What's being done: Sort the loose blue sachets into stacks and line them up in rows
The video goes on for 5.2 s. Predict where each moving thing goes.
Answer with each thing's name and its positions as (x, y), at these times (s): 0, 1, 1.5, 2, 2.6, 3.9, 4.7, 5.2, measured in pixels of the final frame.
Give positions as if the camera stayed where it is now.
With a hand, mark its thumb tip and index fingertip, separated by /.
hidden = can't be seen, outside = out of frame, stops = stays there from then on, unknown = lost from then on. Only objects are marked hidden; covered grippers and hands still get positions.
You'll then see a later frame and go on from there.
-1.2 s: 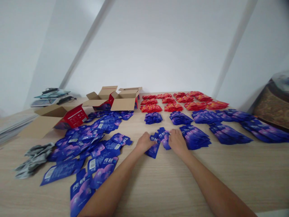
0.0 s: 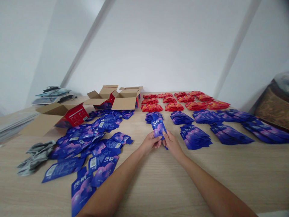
blue sachet: (158, 128) (158, 141) (158, 137) (158, 137) hidden hidden hidden hidden
blue sachet: (122, 139) (122, 139) (119, 137) (147, 146) (154, 142) (161, 128) (160, 134) (154, 135)
left hand: (162, 136)/(161, 138) (150, 128)/(151, 136) (138, 134)/(133, 130) (146, 145)/(152, 140) (159, 142)/(160, 137) (163, 133)/(161, 136) (159, 135)/(154, 139) (150, 138)/(149, 140)
right hand: (163, 132)/(164, 139) (164, 133)/(165, 136) (157, 146)/(153, 138) (160, 140)/(159, 134) (161, 134)/(161, 130) (163, 132)/(163, 134) (163, 132)/(162, 133) (155, 146)/(151, 137)

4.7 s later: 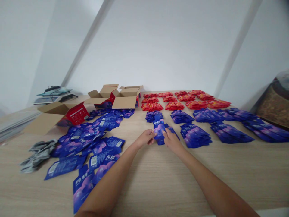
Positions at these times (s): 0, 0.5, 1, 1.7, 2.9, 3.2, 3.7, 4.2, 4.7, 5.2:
blue sachet: (160, 133) (154, 134) (156, 132) (156, 132) hidden hidden hidden hidden hidden hidden
blue sachet: (114, 143) (114, 143) (114, 140) (147, 132) (157, 137) (162, 139) (153, 131) (154, 131) (155, 137) (155, 137)
blue sachet: (106, 166) (106, 166) (106, 166) (106, 166) (106, 166) (106, 166) (106, 166) (106, 166) (106, 166) (109, 159)
left hand: (159, 133)/(155, 138) (151, 136)/(150, 138) (130, 142)/(126, 137) (141, 142)/(146, 131) (156, 137)/(160, 137) (166, 147)/(166, 151) (157, 137)/(156, 141) (157, 140)/(154, 146) (154, 139)/(153, 150) (136, 137)/(132, 139)
right hand: (163, 131)/(162, 132) (155, 145)/(151, 136) (155, 146)/(152, 136) (154, 141)/(150, 140) (160, 131)/(159, 130) (165, 129)/(163, 135) (157, 135)/(160, 142) (155, 138)/(156, 142) (160, 135)/(161, 139) (155, 146)/(150, 140)

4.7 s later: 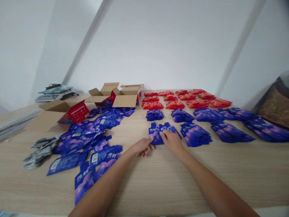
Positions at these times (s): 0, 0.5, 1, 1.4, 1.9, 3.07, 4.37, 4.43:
blue sachet: (107, 165) (110, 157) (112, 151) (130, 132) (144, 130) (160, 128) (159, 131) (159, 131)
blue sachet: (99, 157) (99, 157) (104, 148) (123, 134) (125, 134) (125, 134) (149, 144) (150, 143)
blue sachet: (84, 183) (84, 183) (87, 171) (92, 158) (94, 157) stops
left hand: (154, 137)/(153, 148) (136, 135)/(132, 137) (121, 154)/(118, 143) (134, 136)/(133, 128) (149, 128)/(142, 121) (154, 130)/(151, 140) (146, 126)/(148, 130) (147, 127)/(150, 129)
right hand: (160, 133)/(161, 137) (155, 145)/(150, 138) (154, 146)/(150, 138) (154, 146)/(150, 139) (150, 142)/(150, 136) unknown

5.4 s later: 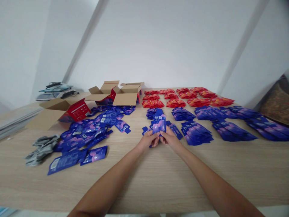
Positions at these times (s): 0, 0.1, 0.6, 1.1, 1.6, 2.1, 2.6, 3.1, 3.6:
blue sachet: (158, 125) (158, 125) (159, 125) (167, 130) (165, 131) hidden hidden hidden hidden
blue sachet: (122, 126) (122, 126) (122, 126) (121, 125) (127, 126) (124, 132) (159, 139) (161, 130) (157, 125)
left hand: (160, 133)/(158, 139) (160, 133)/(157, 138) (159, 133)/(157, 140) (133, 129)/(129, 125) (138, 131)/(132, 126) (128, 130)/(128, 129) (155, 139)/(159, 135) (162, 132)/(162, 142) (162, 137)/(159, 140)

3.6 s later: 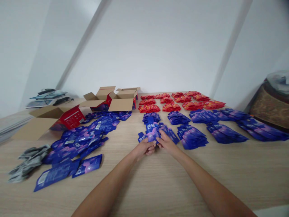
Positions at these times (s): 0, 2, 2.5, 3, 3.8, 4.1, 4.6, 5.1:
stack of blue sachets: (163, 134) (156, 138) (158, 141) (157, 144) (156, 131) (156, 138) (155, 135) (157, 134)
right hand: (155, 137)/(156, 135) (159, 136)/(161, 130) (162, 135)/(161, 130) (161, 137)/(159, 131) (158, 138)/(164, 122) (158, 140)/(163, 125) (153, 144)/(158, 129) (157, 136)/(162, 128)

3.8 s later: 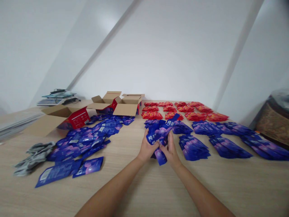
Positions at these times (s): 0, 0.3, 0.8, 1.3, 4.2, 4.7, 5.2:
stack of blue sachets: (159, 137) (158, 144) (158, 141) (159, 141) (157, 142) (156, 146) (153, 147)
left hand: (160, 141)/(152, 127) (160, 147)/(152, 130) (159, 148)/(149, 129) (161, 140)/(156, 133) (153, 139)/(150, 133) (158, 163)/(153, 136) (150, 139)/(146, 134)
right hand: (160, 144)/(167, 129) (160, 147)/(165, 132) (155, 150)/(161, 136) (159, 142)/(164, 135) (158, 137)/(162, 134) (160, 137)/(162, 134) (155, 142)/(160, 134)

